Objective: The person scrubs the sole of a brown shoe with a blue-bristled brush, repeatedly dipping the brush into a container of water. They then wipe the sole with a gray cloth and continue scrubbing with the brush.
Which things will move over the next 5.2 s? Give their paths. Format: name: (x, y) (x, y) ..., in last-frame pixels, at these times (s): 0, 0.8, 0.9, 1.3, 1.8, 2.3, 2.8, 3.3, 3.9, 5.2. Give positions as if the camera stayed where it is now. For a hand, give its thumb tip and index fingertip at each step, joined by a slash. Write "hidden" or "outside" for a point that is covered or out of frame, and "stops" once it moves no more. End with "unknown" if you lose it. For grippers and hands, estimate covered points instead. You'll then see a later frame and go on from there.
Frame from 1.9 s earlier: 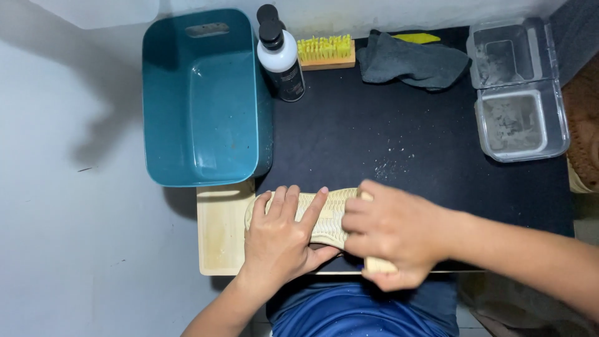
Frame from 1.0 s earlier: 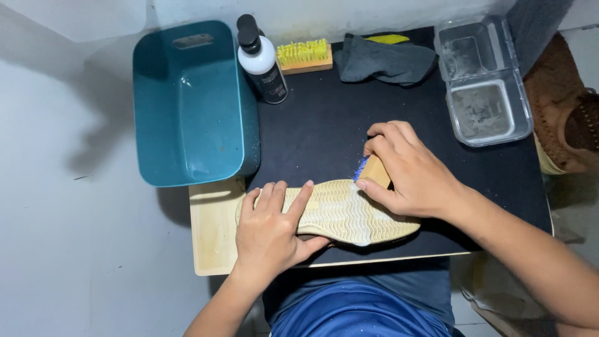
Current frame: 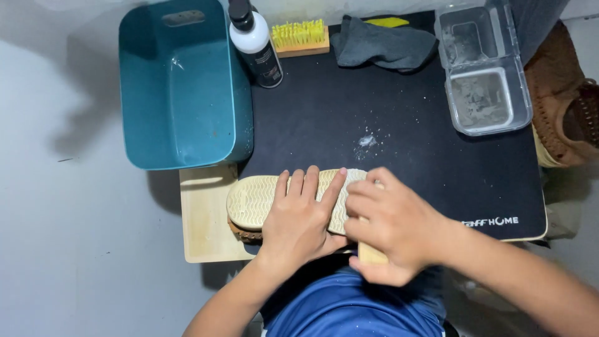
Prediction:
blue-bristled wooden brush: (373, 234) (383, 216) (369, 231) (371, 229) (377, 183) (380, 166) (366, 219) (371, 245) (382, 190) (452, 228)
left hand: (350, 235)/(343, 170) (358, 238)/(341, 165) (346, 223)/(343, 168) (349, 231)/(342, 169) (354, 230)/(342, 168) (353, 233)/(343, 166) (347, 224)/(344, 169) (342, 222)/(345, 168) (356, 230)/(343, 167) (303, 247)/(281, 186)
right hand: (349, 262)/(361, 234) (360, 248)/(368, 219) (348, 261)/(358, 237) (354, 261)/(360, 238) (356, 212)/(369, 192) (356, 187)/(375, 166) (352, 246)/(364, 227) (358, 277)/(370, 257) (359, 224)/(375, 204) (454, 235)/(439, 223)

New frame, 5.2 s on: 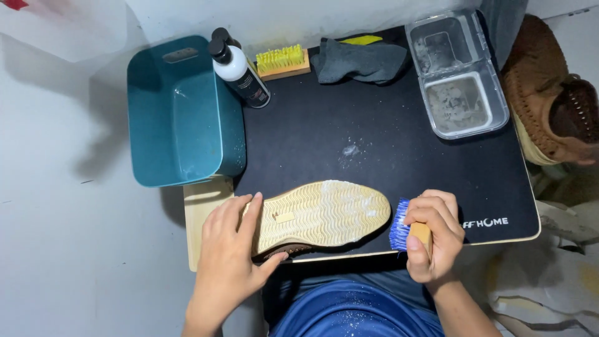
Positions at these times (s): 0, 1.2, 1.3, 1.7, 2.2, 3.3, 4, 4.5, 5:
brown shoe with cream sole: (304, 217) (307, 213) (311, 218) (316, 217) (316, 212) (321, 215) (319, 216) stops
blue-bristled wooden brush: (414, 229) (406, 229) (402, 231) (328, 257) (319, 241) (353, 143) (327, 159) (328, 145) (326, 194)
left hand: (285, 253)/(259, 197) (297, 210)/(290, 169) (299, 209)/(295, 174) (300, 210)/(302, 175) (300, 211)/(296, 176) stops
right hand: (411, 236)/(406, 226) (399, 233)/(403, 222) (394, 228)/(397, 221) (306, 294)/(322, 268) (298, 268)/(309, 250) (328, 162)/(345, 148) (307, 181)/(316, 163) (307, 156)/(324, 145) (302, 211)/(318, 197)

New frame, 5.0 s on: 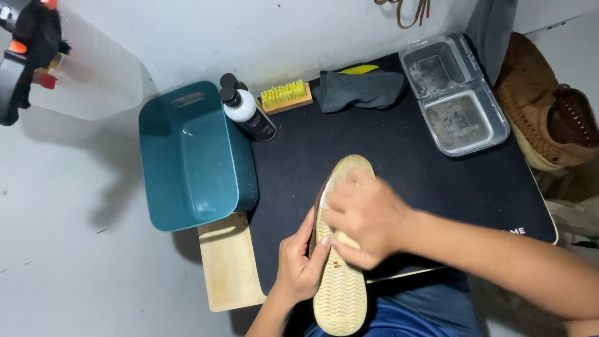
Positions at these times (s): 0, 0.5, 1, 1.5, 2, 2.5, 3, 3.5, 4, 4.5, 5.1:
brown shoe with cream sole: (341, 245) (345, 242) (345, 244) (346, 242) (347, 244) (347, 243) (347, 244) (350, 240) (349, 242) (352, 244) (350, 258)
blue-bristled wooden brush: (350, 220) (363, 258) (376, 208) (381, 186) (374, 186) (380, 203) (375, 255) (372, 270) (387, 238) (454, 205) (459, 218)
left hand: (326, 238)/(316, 202) (326, 238)/(319, 203) (329, 240)/(322, 203) (328, 238)/(322, 203) (329, 239)/(321, 205) (330, 238)/(323, 202) (330, 238)/(323, 202) (330, 237)/(326, 203) (330, 239)/(323, 202) (331, 239)/(325, 204) (329, 250)/(324, 213)
right hand: (329, 240)/(343, 224) (352, 286)/(363, 270) (361, 235)/(370, 219) (364, 207)/(369, 189) (357, 206)/(363, 187) (369, 235)/(360, 195) (360, 283)/(359, 247) (375, 305)/(365, 286) (377, 265)/(375, 241) (428, 219)/(442, 193) (357, 121)/(346, 72)

